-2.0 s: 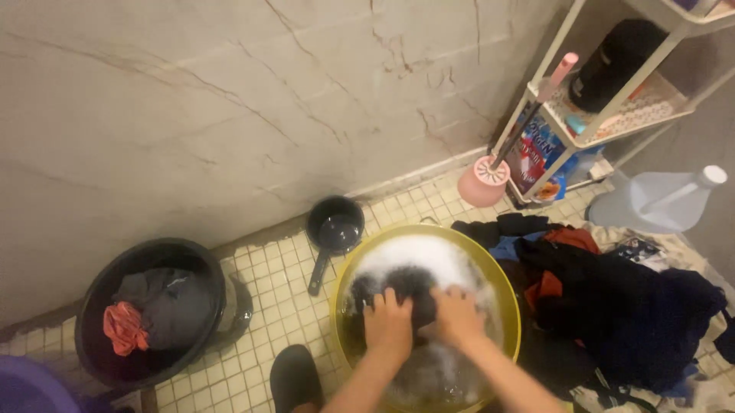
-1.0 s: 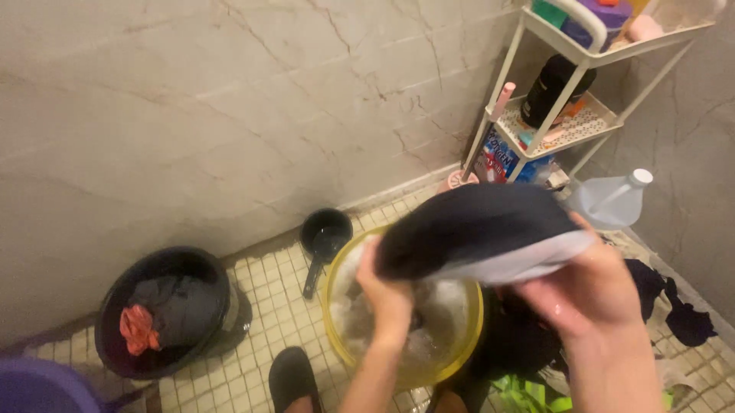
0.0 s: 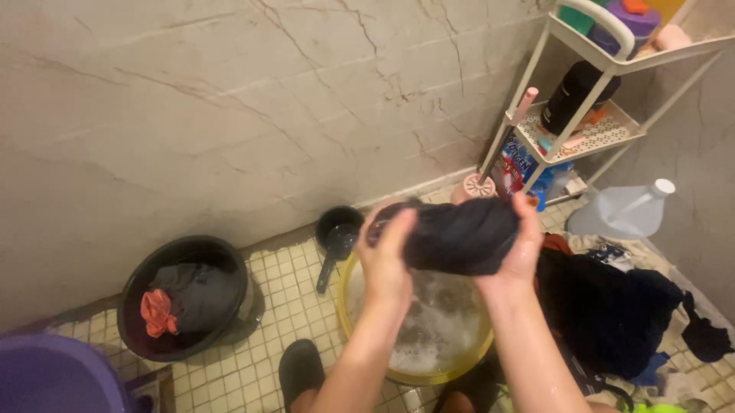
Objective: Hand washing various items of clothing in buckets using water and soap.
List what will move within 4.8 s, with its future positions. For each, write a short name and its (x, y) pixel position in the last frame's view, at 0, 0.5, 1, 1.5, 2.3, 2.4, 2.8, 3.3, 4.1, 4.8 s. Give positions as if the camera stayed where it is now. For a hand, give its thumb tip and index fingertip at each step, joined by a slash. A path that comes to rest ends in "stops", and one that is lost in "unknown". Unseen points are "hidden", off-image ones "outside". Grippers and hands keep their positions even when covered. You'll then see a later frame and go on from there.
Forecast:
dark garment with light grey panel: (454, 236) (447, 276) (309, 285) (191, 292) stops
small black garment: (572, 287) hidden hidden hidden (545, 290) (546, 280) (478, 259) (418, 294) (459, 243) (409, 302)
left hand: (395, 210)/(415, 207) (511, 354)/(505, 346) (285, 265)/(279, 257) (254, 255)/(242, 254) (509, 251)/(514, 247) (500, 252)/(506, 245) (451, 275)/(450, 258) (387, 317)/(384, 286) (405, 257)/(420, 185) (395, 298)/(391, 274)
right hand: (514, 197)/(486, 195) (404, 249)/(415, 264) (304, 244)/(288, 266) (288, 265)/(303, 250) (555, 305)/(566, 285) (567, 292)/(574, 276) (561, 230)/(527, 217) (404, 308)/(407, 279) (501, 205)/(480, 177) (427, 305)/(422, 288)

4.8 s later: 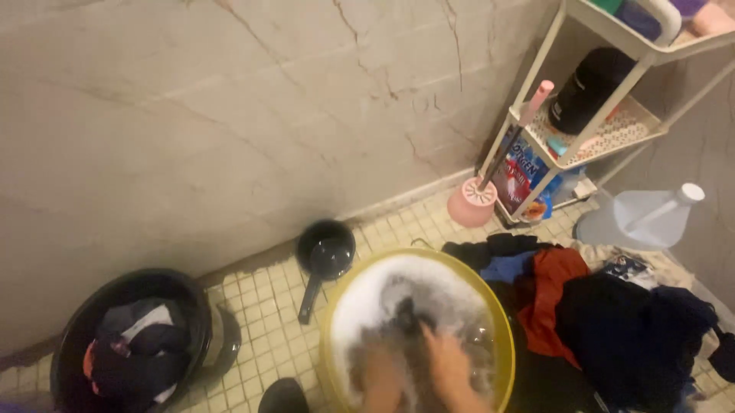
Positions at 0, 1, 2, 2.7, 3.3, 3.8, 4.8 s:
small black garment: (408, 330) (430, 342) (451, 314) (456, 316) (479, 323) (418, 350) hidden
left hand: (392, 339)/(387, 309) (373, 314)/(378, 276) (399, 290)/(397, 268) (413, 388)/(419, 348) (460, 319)/(455, 290) outside/(504, 406) (257, 287)/(229, 261)
right hand: (430, 344)/(423, 321) (428, 340)/(435, 314) (545, 293)/(515, 283) (490, 261)/(475, 247) (501, 270)/(462, 265) (410, 365)/(403, 345) (254, 276)/(265, 277)

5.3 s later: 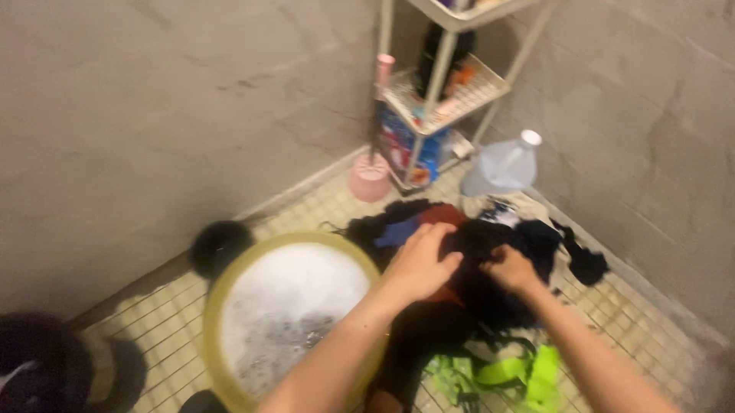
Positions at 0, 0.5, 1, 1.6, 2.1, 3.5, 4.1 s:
large navy garment: (533, 258) (552, 253) hidden (232, 368) (290, 335) outside (267, 326)
left hand: (459, 257)/(452, 228) (449, 255)/(447, 245) (540, 284)/(511, 196) (286, 279)/(278, 277) (322, 303)/(319, 302) (199, 248)/(223, 248) (311, 311)/(307, 304)
right hand: (482, 265)/(494, 252) (492, 293)/(498, 271) outside/(712, 56) (326, 330)/(308, 296) (362, 345)/(358, 327) (341, 270)/(325, 246) (334, 347)/(333, 320)

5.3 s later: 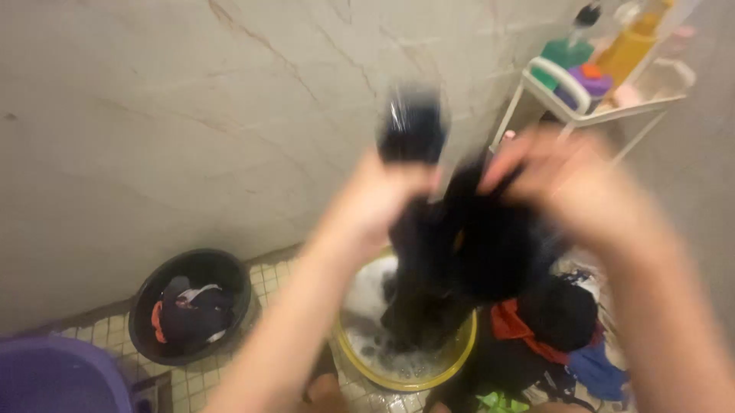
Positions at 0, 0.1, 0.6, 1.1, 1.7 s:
large navy garment: (454, 247) (421, 290) (399, 368) (439, 293) (555, 166)
left hand: (439, 176)/(436, 151) (409, 243)/(407, 243) (394, 330)/(387, 317) (458, 320)/(442, 265) (520, 140)/(546, 125)
right hand: (510, 181)/(493, 177) (461, 269)/(445, 270) (419, 334)/(413, 322) (458, 288)/(434, 267) (404, 301)/(420, 269)

